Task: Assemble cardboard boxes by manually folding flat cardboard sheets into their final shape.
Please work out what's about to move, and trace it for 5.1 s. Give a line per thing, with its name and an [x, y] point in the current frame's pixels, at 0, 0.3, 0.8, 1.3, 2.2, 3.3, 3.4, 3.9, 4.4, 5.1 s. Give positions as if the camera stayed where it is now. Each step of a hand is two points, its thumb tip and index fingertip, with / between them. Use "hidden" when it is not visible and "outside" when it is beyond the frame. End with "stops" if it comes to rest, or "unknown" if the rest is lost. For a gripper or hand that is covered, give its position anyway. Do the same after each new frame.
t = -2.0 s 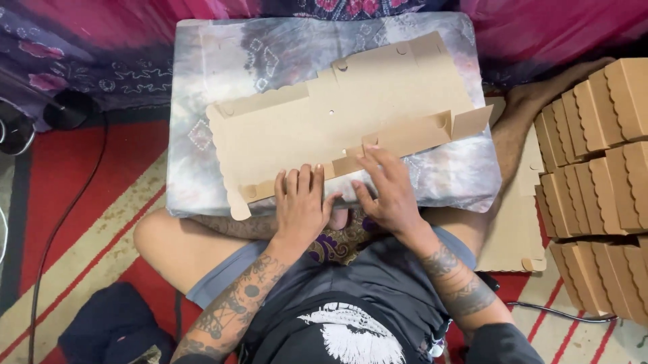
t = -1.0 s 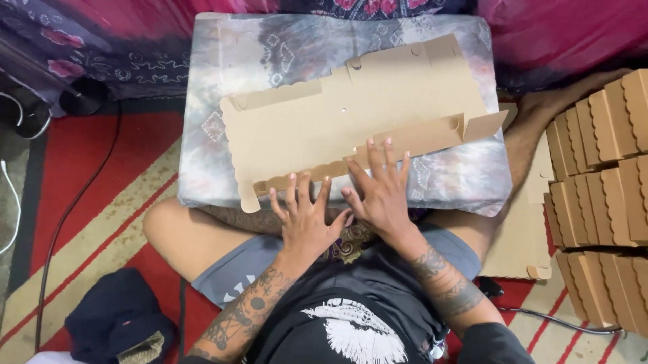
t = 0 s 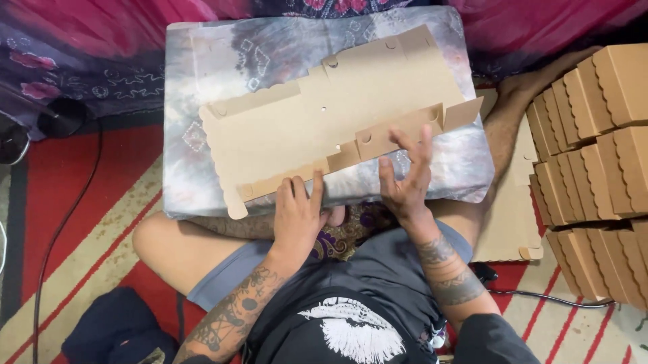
flat die-cut cardboard box blank: [331, 126] [330, 126] [333, 132] [330, 131] [323, 135] [331, 127] [331, 128] [350, 126] [349, 126] [341, 128]
left hand: [327, 212]/[317, 170] [329, 204]/[329, 157] [321, 191]/[343, 165] [332, 206]/[343, 165] [342, 211]/[333, 170] [243, 202]/[238, 211] [241, 206]/[230, 211] [272, 216]/[256, 215] [286, 208]/[300, 229] [276, 204]/[288, 225]
right hand: [382, 157]/[426, 126] [350, 190]/[383, 147] [364, 165]/[358, 147] [407, 168]/[435, 127] [339, 185]/[337, 172] [340, 184]/[348, 163] [340, 184]/[348, 163] [310, 213]/[300, 229] [299, 203]/[304, 223] [323, 186]/[321, 200]

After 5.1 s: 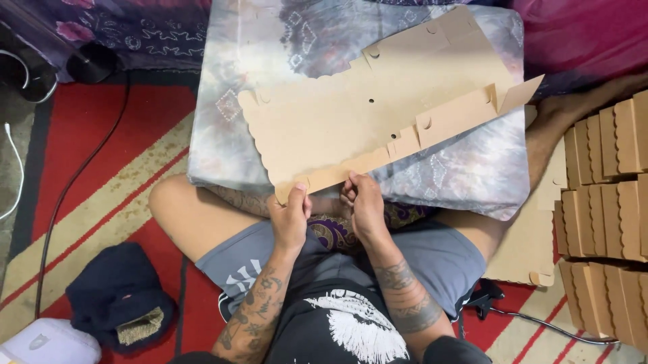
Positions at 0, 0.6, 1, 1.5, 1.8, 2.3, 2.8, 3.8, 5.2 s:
flat die-cut cardboard box blank: [383, 117] [387, 124] [381, 115] [380, 110] [379, 110] [375, 110] [374, 107] [380, 113] [382, 113]
left hand: [303, 183]/[312, 206] [337, 189]/[331, 202] [323, 155]/[328, 152] [344, 188]/[335, 159] [347, 182]/[335, 159] [334, 190]/[316, 158] [338, 184]/[322, 159] [321, 151]/[311, 116] [314, 158]/[306, 126]
right hand: [352, 173]/[347, 187] [357, 169]/[349, 179] [361, 171]/[370, 160] [339, 179]/[341, 161] [345, 181]/[340, 162] [343, 176]/[339, 161] [341, 176]/[334, 159] [332, 162]/[341, 144] [318, 168]/[329, 149]

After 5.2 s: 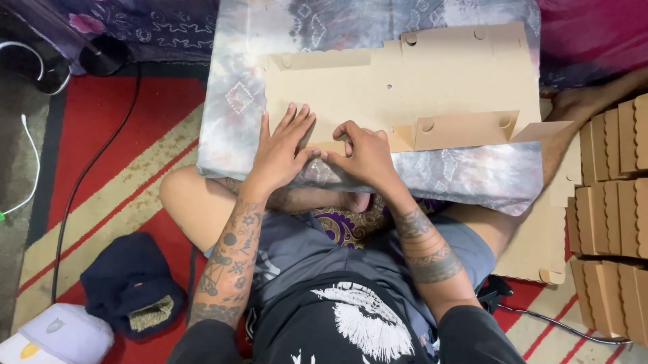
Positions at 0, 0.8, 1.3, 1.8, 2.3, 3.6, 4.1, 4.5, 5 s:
flat die-cut cardboard box blank: [392, 102] [395, 101] [396, 99] [397, 100] [398, 100] [385, 104] [349, 99] stops
left hand: [322, 149]/[314, 116] [311, 149]/[295, 123] [345, 186]/[319, 152] [347, 188]/[324, 154] [340, 192]/[339, 151] [374, 205]/[371, 154] [365, 196]/[358, 153] [369, 198]/[370, 155] [391, 198]/[385, 156]
right hand: [326, 159]/[337, 140] [325, 156]/[339, 137] [327, 146]/[336, 130] [341, 149]/[341, 145] [349, 170]/[348, 155] [375, 171]/[392, 150] [368, 175]/[381, 153] [380, 178]/[392, 158] [404, 181]/[411, 164]

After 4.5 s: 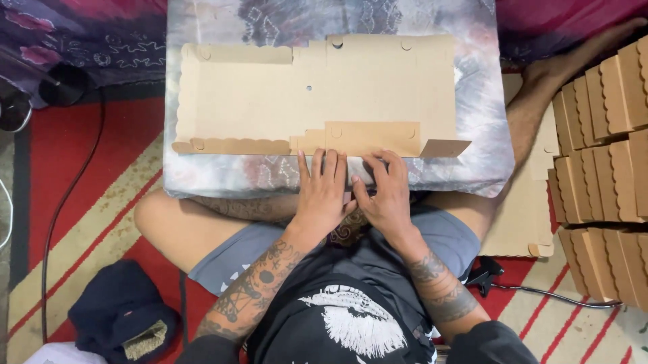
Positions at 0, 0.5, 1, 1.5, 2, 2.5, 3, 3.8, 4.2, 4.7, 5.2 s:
flat die-cut cardboard box blank: [310, 103] [312, 103] [256, 89] [254, 93] [253, 93] [256, 99] [254, 100] [253, 107] stops
left hand: [348, 200]/[342, 156] [369, 197]/[357, 156] [347, 189]/[321, 148] [360, 198]/[359, 161] [359, 195]/[356, 161] [362, 193]/[356, 171] [383, 200]/[364, 153] [369, 206]/[344, 168] [324, 181]/[317, 131] [335, 175]/[329, 146] [342, 179]/[335, 147]
right hand: [356, 178]/[365, 157] [379, 179]/[383, 161] [362, 174]/[369, 153] [361, 174]/[366, 164] [364, 176]/[366, 164] [377, 161]/[375, 145] [387, 143]/[410, 116] [375, 146]/[375, 127] [342, 162]/[345, 143] [340, 170]/[351, 133] [340, 171]/[357, 136]

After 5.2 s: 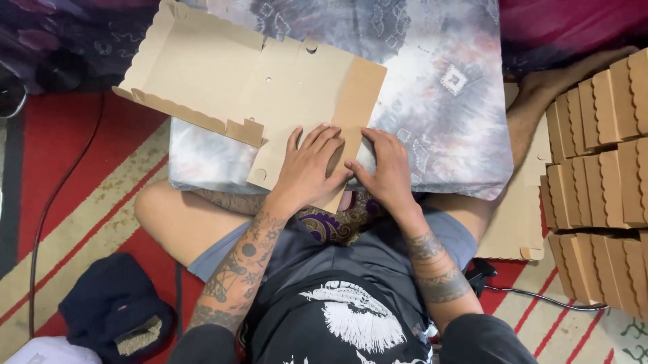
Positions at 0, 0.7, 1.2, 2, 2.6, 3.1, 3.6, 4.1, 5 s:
left hand: [348, 173]/[342, 142] [351, 172]/[347, 140] [351, 154]/[342, 134] [352, 154]/[348, 128] [353, 150]/[349, 128] stops
right hand: [346, 166]/[364, 132] [353, 146]/[360, 145] [357, 139]/[360, 136] [357, 131]/[363, 127] [358, 128]/[364, 124] [360, 126]/[365, 117] [361, 121]/[365, 113] [365, 112]/[366, 104] [368, 96]/[374, 79]

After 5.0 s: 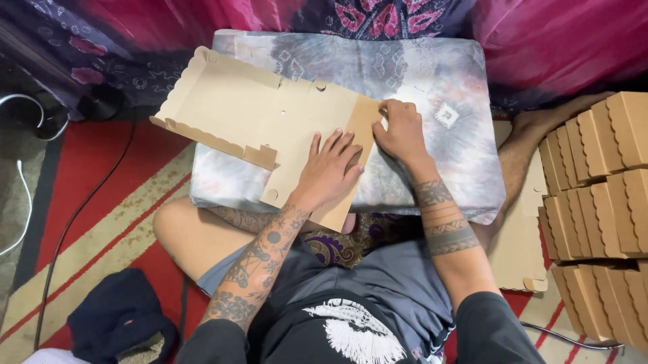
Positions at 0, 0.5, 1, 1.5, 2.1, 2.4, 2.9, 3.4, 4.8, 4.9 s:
flat die-cut cardboard box blank: [275, 130] [290, 127] [407, 147] [448, 157] [383, 113] [393, 119] [397, 121] [401, 119] stops
left hand: [363, 167]/[360, 148] [391, 180]/[407, 160] [380, 233]/[379, 229] [331, 184]/[336, 178] [288, 184]/[310, 158] [327, 175]/[321, 157] [310, 164]/[308, 162] [308, 173]/[322, 165] [337, 168]/[331, 150] [337, 168]/[332, 146]
right hand: [375, 125]/[381, 110] [421, 95]/[404, 93] [439, 184]/[453, 147] [441, 188]/[456, 170] [387, 203]/[378, 170] [369, 201]/[377, 179] [353, 197]/[352, 188] [342, 150]/[347, 134] [346, 169]/[357, 133] [347, 168]/[356, 134]

